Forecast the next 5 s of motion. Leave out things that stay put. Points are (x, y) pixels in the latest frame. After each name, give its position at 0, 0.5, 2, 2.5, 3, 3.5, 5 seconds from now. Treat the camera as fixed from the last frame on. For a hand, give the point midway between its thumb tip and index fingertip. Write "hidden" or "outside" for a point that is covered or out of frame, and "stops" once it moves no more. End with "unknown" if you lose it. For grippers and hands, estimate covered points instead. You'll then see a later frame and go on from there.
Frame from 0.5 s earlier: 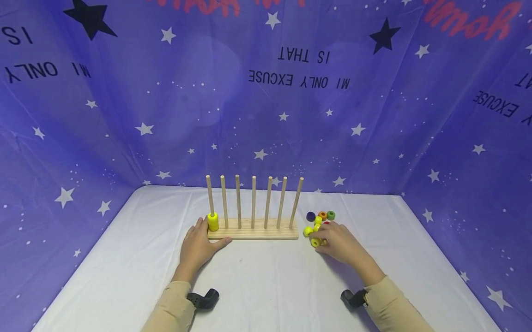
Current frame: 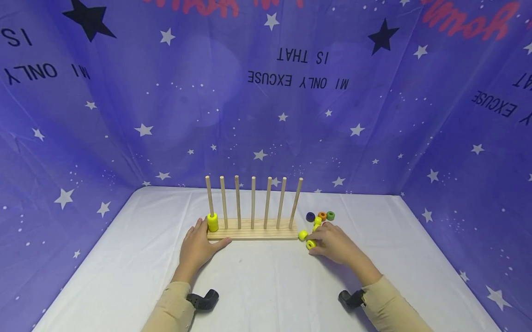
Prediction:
yellow wooden bead: (311, 244) (312, 245) (313, 246) (313, 245) (312, 245) (313, 241) (293, 160)
right hand: (307, 248) (309, 249) (311, 250) (311, 251) (308, 251) (309, 243) (289, 161)

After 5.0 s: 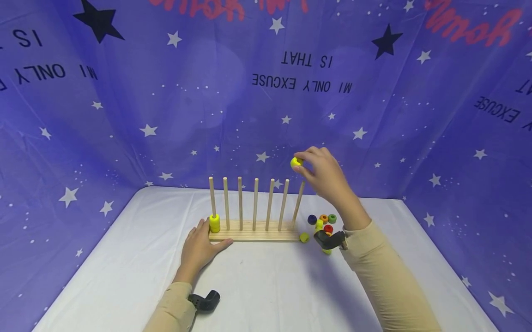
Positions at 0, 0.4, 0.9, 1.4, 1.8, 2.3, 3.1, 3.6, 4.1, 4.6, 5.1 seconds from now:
yellow wooden bead: (296, 162) (265, 166) (226, 170) (210, 174) (209, 175) (209, 177) (210, 181) (215, 213) stops
right hand: (292, 163) (261, 167) (222, 171) (205, 177) (204, 177) (205, 179) (206, 183) (208, 179) (239, 175) (293, 185) (316, 213)

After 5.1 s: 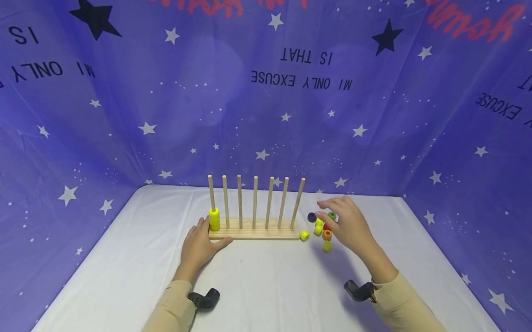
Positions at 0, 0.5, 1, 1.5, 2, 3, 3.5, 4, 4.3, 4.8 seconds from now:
yellow wooden bead: (327, 245) (327, 245) (327, 246) (328, 248) (332, 250) (330, 249) (328, 223) (321, 187) (313, 169) (282, 161)
right hand: (316, 212) (325, 246) (325, 249) (326, 249) (330, 255) (326, 251) (323, 228) (317, 188) (309, 170) (278, 162)

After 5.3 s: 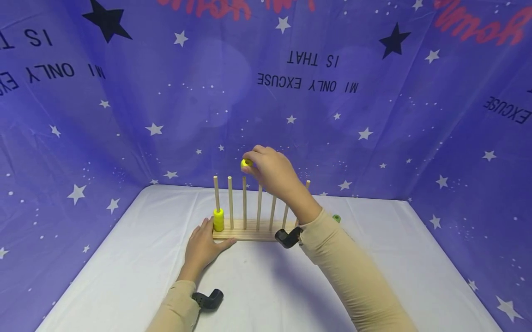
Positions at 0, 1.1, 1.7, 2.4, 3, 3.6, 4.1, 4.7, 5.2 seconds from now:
yellow wooden bead: (246, 164) (213, 175) (214, 177) (215, 178) (215, 181) (218, 207) stops
right hand: (241, 166) (209, 178) (209, 179) (211, 182) (211, 185) (223, 176) (274, 173) (317, 199) (313, 225)

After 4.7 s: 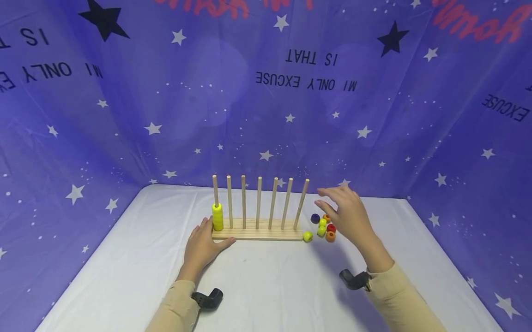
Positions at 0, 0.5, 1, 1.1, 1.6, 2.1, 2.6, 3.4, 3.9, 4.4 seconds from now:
yellow wooden bead: (308, 237) (308, 237) (307, 236) (307, 236) (307, 236) (307, 236) (309, 237) (310, 237) (317, 222) (324, 190)
right hand: (316, 198) (313, 224) (308, 236) (307, 237) (305, 239) (304, 238) (305, 238) (305, 239) (313, 223) (321, 191)

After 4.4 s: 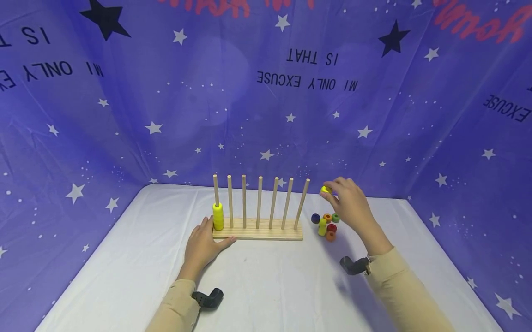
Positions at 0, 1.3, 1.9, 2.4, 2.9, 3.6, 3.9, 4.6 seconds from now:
yellow wooden bead: (325, 190) (252, 166) (214, 173) (213, 176) (214, 178) (217, 201) stops
right hand: (321, 191) (246, 168) (209, 174) (207, 176) (209, 180) (210, 178) (221, 173) (290, 175)

